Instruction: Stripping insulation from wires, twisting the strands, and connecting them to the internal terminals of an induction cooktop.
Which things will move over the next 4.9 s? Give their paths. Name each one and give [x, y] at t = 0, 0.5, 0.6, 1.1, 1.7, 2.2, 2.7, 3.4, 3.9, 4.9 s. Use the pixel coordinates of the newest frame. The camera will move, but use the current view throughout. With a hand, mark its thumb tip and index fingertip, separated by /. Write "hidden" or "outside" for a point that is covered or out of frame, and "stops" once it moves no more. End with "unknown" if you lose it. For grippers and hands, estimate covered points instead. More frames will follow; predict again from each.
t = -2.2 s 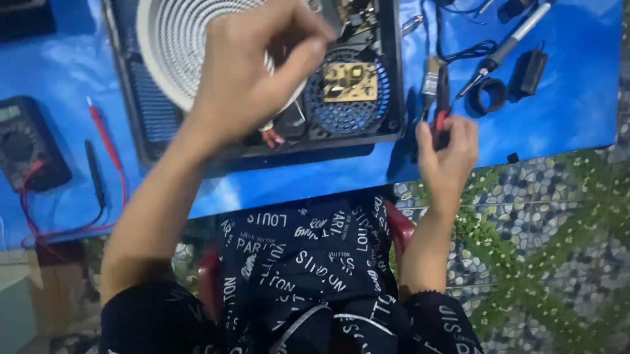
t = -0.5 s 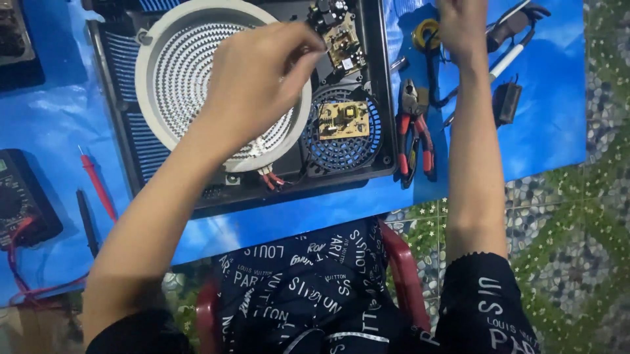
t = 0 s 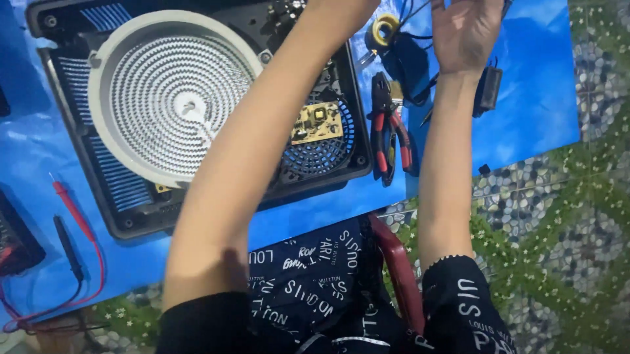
red and black pliers: [386, 118] [386, 118] [386, 118] [381, 110] [336, 185] [312, 189] [344, 192] [344, 203] [317, 240] [328, 236]
thin yellow-green wire: hidden hidden hidden [337, 319] [300, 303] [304, 238] [303, 273] [308, 292] [267, 249] [300, 323]

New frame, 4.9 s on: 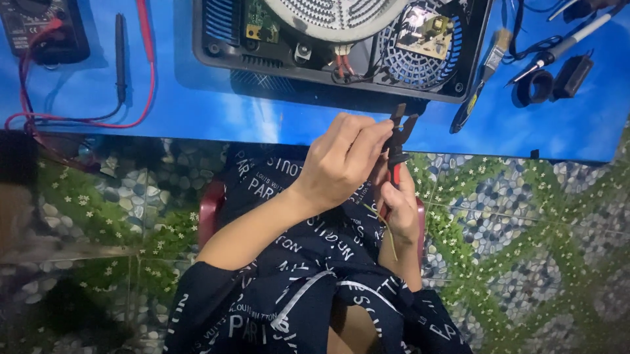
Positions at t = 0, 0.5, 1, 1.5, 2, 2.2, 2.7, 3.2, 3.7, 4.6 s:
red and black pliers: [396, 155] [390, 154] [387, 153] [389, 155] [387, 157] [385, 156] [392, 150] [386, 162] [387, 161] [433, 170]
thin yellow-green wire: [374, 210] [392, 127] [386, 128] [387, 130] [387, 131] [383, 130] [379, 127] [375, 127] [376, 128] hidden
left hand: [381, 126]/[389, 122] [385, 124]/[386, 122] [382, 131]/[377, 134] [384, 132]/[381, 133] [383, 131]/[380, 133] [380, 132]/[376, 131] [373, 131]/[377, 134] [369, 126]/[378, 124] [367, 129]/[378, 115] [389, 138]/[386, 134]
right hand: [384, 185]/[373, 181] [375, 171]/[371, 176] [373, 170]/[368, 170] [378, 176]/[370, 177] [375, 169]/[374, 183] [374, 167]/[374, 182] [382, 173]/[375, 174] [373, 188]/[373, 187] [375, 184]/[373, 186] [416, 185]/[403, 174]

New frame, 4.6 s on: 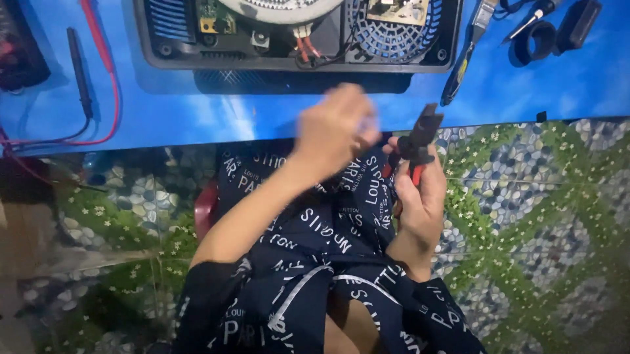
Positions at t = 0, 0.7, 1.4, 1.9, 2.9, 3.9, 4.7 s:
red and black pliers: [416, 152] [400, 161] [385, 156] stops
left hand: [372, 121]/[367, 117] [350, 110]/[372, 81] [365, 128]/[369, 115] [364, 134]/[368, 131] [362, 133]/[363, 130] [362, 139]/[359, 139] [363, 142]/[359, 147]
right hand: [398, 170]/[386, 159] [387, 177]/[389, 182] [371, 176]/[368, 178] [368, 179]/[364, 172] [370, 177]/[366, 178] stops

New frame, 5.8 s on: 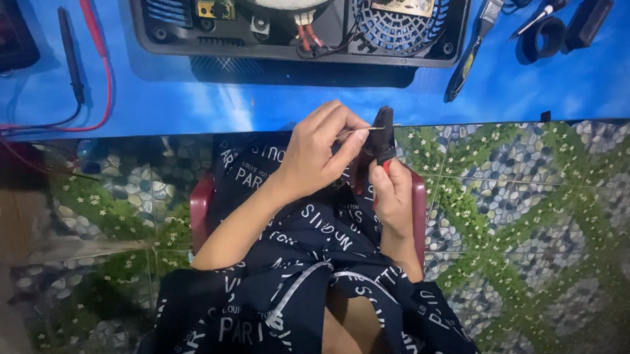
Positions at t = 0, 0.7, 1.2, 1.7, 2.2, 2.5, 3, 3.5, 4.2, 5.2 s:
red and black pliers: [383, 152] [380, 152] [377, 154] [378, 154] [381, 152] [381, 150] [382, 149] [411, 141] [484, 53] [487, 65]
thin yellow-green wire: [365, 129] [366, 129] [362, 125] [364, 129] [366, 128] [367, 128] [371, 130] [359, 116] [356, 124] [359, 132]
left hand: [365, 131]/[367, 133] [364, 130]/[364, 127] [360, 127]/[359, 124] [363, 132]/[357, 135] [364, 130]/[358, 136] [365, 132]/[361, 134] [365, 133]/[366, 134] [347, 117]/[359, 112] [350, 122]/[354, 127] [352, 130]/[358, 127]
right hand: [376, 166]/[368, 180] [375, 168]/[363, 174] [373, 173]/[362, 177] [372, 172]/[361, 179] [377, 167]/[367, 182] [380, 168]/[364, 174] [377, 167]/[365, 179] [406, 155]/[394, 137] [466, 61]/[482, 72] [359, 133]/[366, 133]

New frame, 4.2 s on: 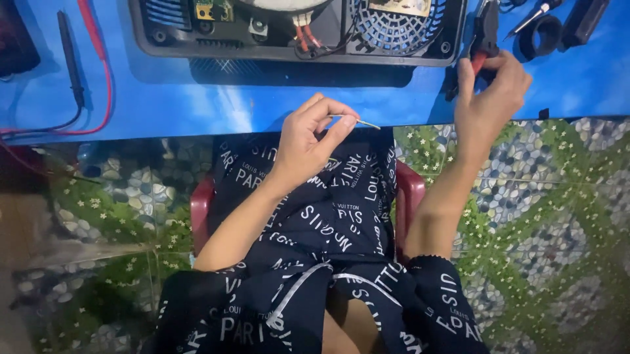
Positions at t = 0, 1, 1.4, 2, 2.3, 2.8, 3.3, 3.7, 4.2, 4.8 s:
thin yellow-green wire: [357, 121] [360, 129] [364, 136] [365, 136] [367, 143] [361, 143] [363, 141] [362, 148] [365, 147] [366, 144]
left hand: [352, 119]/[356, 124] [354, 127]/[360, 124] [358, 133]/[364, 130] [361, 134]/[367, 132] [364, 139]/[370, 137] [359, 142]/[362, 138] [362, 133]/[364, 141] [363, 139]/[365, 149] [364, 135]/[366, 147] [367, 143]/[369, 143]
right hand: [466, 57]/[481, 68] [360, 130]/[368, 130] [371, 142]/[364, 150] [371, 137]/[374, 135] [381, 144]/[365, 157] [370, 142]/[367, 154] [368, 138]/[368, 140] [367, 147]/[365, 146] [376, 147]/[371, 155] [369, 150]/[363, 157]

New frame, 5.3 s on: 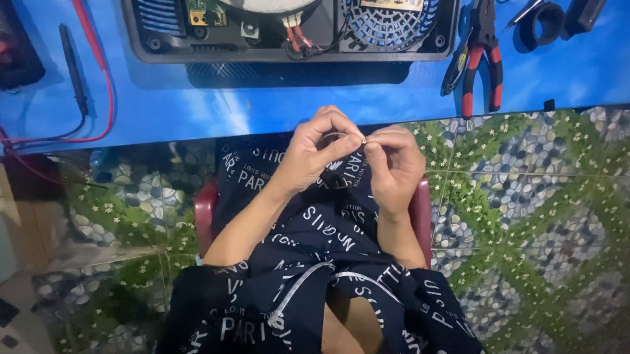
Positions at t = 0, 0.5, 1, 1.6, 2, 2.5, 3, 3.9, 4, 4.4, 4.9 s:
thin yellow-green wire: [362, 141] [365, 135] [357, 128] [361, 133] [363, 137] [358, 141] [349, 131] [363, 149] [362, 150] [364, 152] [327, 160]
left hand: [361, 141]/[361, 140] [362, 134]/[362, 136] [355, 124]/[356, 127] [360, 126]/[362, 130] [364, 135]/[364, 139] [356, 134]/[360, 139] [354, 129]/[358, 135] [362, 149]/[367, 149] [361, 149]/[366, 150] [363, 151]/[367, 151] [338, 121]/[342, 120]
right hand: [369, 140]/[371, 141] [379, 121]/[374, 126] [361, 138]/[358, 138] [355, 142]/[351, 156] [379, 130]/[366, 128] [362, 141]/[363, 142] [357, 144]/[348, 155] [365, 151]/[364, 157] [364, 152]/[364, 159] [365, 155]/[364, 162] [450, 73]/[503, 57]

